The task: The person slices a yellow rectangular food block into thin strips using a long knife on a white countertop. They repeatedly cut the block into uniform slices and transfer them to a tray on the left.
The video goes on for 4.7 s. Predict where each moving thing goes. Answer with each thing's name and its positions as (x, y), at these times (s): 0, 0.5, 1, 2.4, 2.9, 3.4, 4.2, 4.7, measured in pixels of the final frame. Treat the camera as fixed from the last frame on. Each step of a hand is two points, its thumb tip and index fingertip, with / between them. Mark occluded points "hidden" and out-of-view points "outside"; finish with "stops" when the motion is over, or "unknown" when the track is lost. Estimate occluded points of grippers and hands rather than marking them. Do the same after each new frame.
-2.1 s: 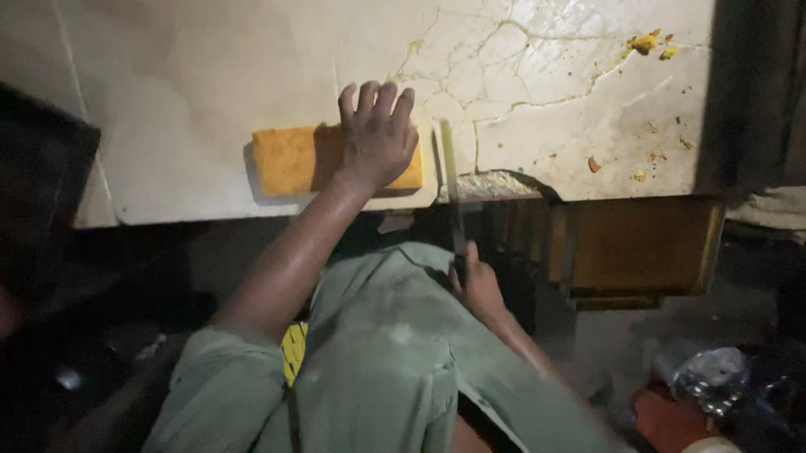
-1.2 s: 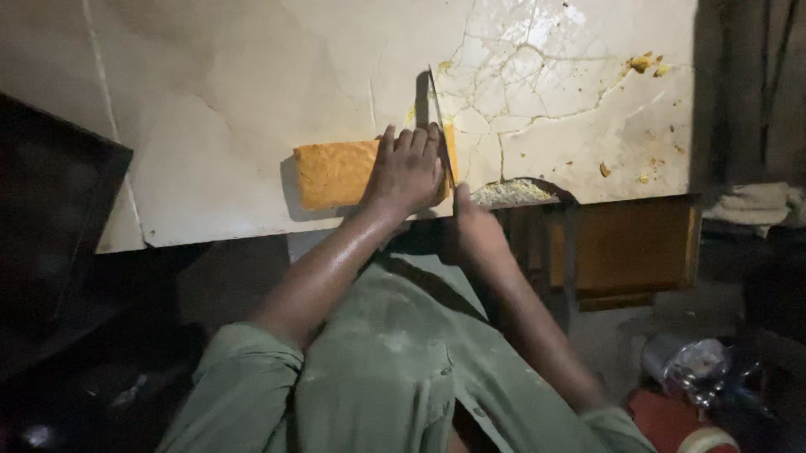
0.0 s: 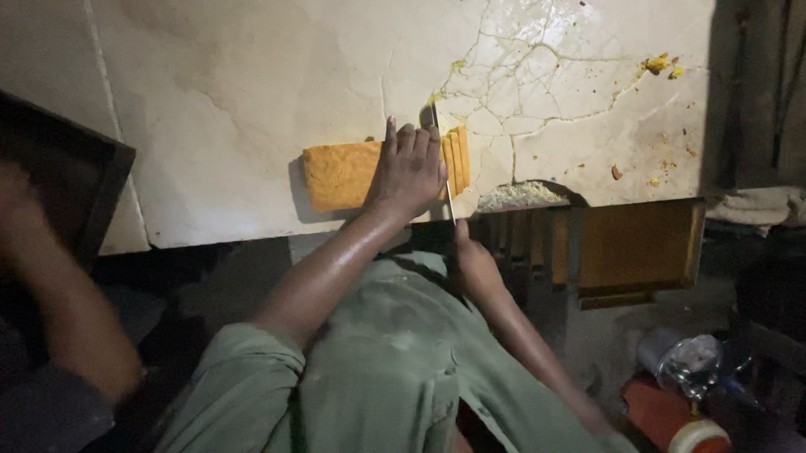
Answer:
long knife: (447, 182) (455, 215) (433, 140) (422, 155) (417, 131) (419, 173) (408, 137) (409, 181)
left hand: (440, 165)/(429, 128) (435, 165)/(424, 126) (426, 161)/(416, 125) (413, 165)/(403, 129) (409, 162)/(399, 123) (409, 166)/(396, 126) (398, 162)/(386, 122) (398, 166)/(385, 125)
right hand: (461, 266)/(467, 224) (446, 288)/(467, 241) (440, 221)/(451, 186) (434, 242)/(445, 200) (421, 215)/(435, 186) (427, 249)/(442, 210) (406, 223)/(426, 185) (422, 249)/(428, 222)

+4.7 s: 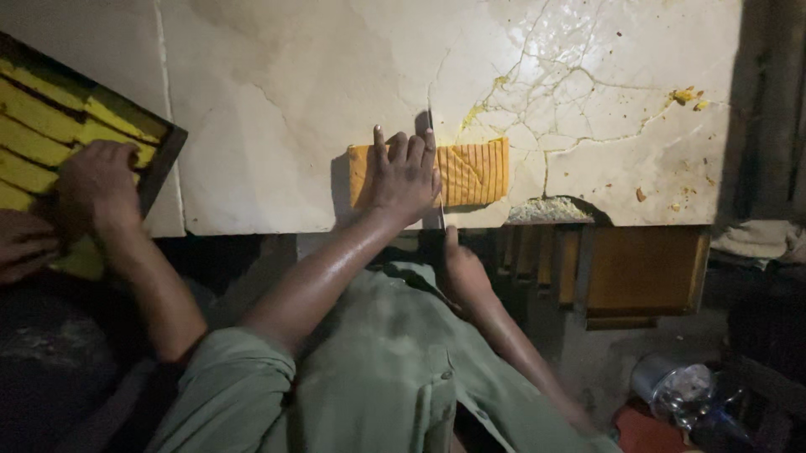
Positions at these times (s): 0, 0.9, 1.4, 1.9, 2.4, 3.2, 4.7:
long knife: (440, 189) (428, 133) (430, 165) (428, 203) (428, 207) (423, 221) (409, 212)
left hand: (435, 172)/(425, 132) (420, 165)/(415, 132) (424, 171)/(414, 128) (420, 171)/(409, 130) (414, 173)/(406, 132) (407, 165)/(396, 125) (398, 172)/(387, 128)
right hand: (447, 256)/(455, 230) (428, 223)/(443, 185) (426, 240)/(447, 218) (430, 283)/(446, 245) (421, 275)/(440, 233) (417, 295)/(430, 237) (400, 292)/(424, 249)

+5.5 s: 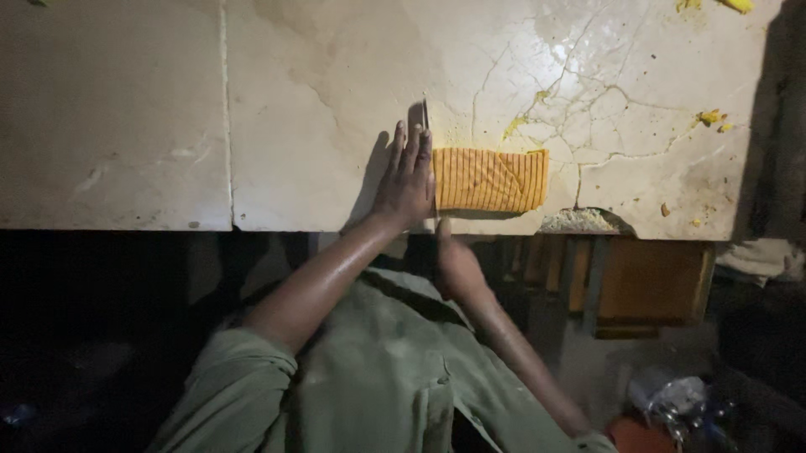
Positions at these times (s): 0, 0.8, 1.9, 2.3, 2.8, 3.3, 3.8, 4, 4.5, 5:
long knife: (433, 182) (430, 159) (432, 232) (427, 139) (417, 188) (420, 146) (406, 156) (410, 206) (430, 145) (567, 161)
left hand: (429, 172)/(423, 129) (419, 170)/(417, 129) (415, 176)/(412, 133) (407, 173)/(399, 129) (407, 176)/(403, 134) (401, 177)/(390, 135) (401, 179)/(393, 139) (401, 184)/(397, 144) (378, 174)/(362, 136) (438, 49)/outside
right hand: (435, 265)/(451, 227) (422, 230)/(437, 208) (426, 299)/(437, 265) (412, 227)/(428, 203) (407, 276)/(430, 239) (406, 238)/(426, 211) (394, 249)/(414, 215) (398, 280)/(416, 248) (404, 242)/(421, 214) (541, 237)/(554, 220)

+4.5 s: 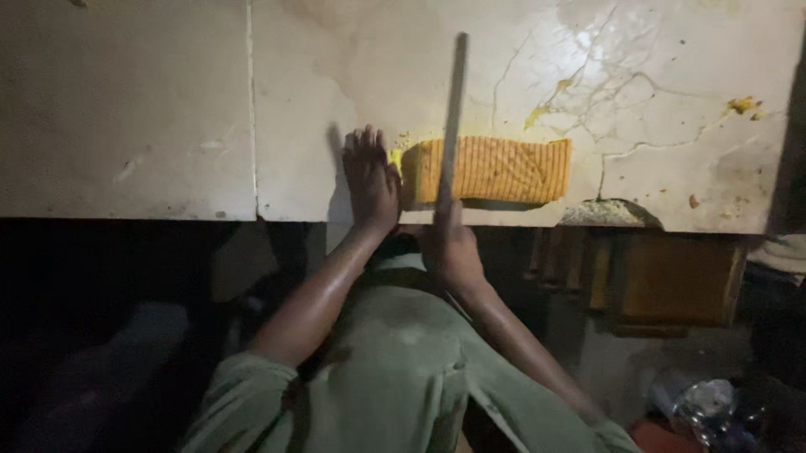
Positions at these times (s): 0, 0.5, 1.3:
long knife: (451, 136) (591, 151) (332, 4)
yellow-orange cake loaf: (489, 171) (489, 171) (255, 41)
left hand: (400, 166)/(384, 128) (460, 39)/outside (230, 99)/(192, 60)
right hand: (424, 232)/(442, 205) (563, 229)/(577, 211) (360, 78)/(360, 63)

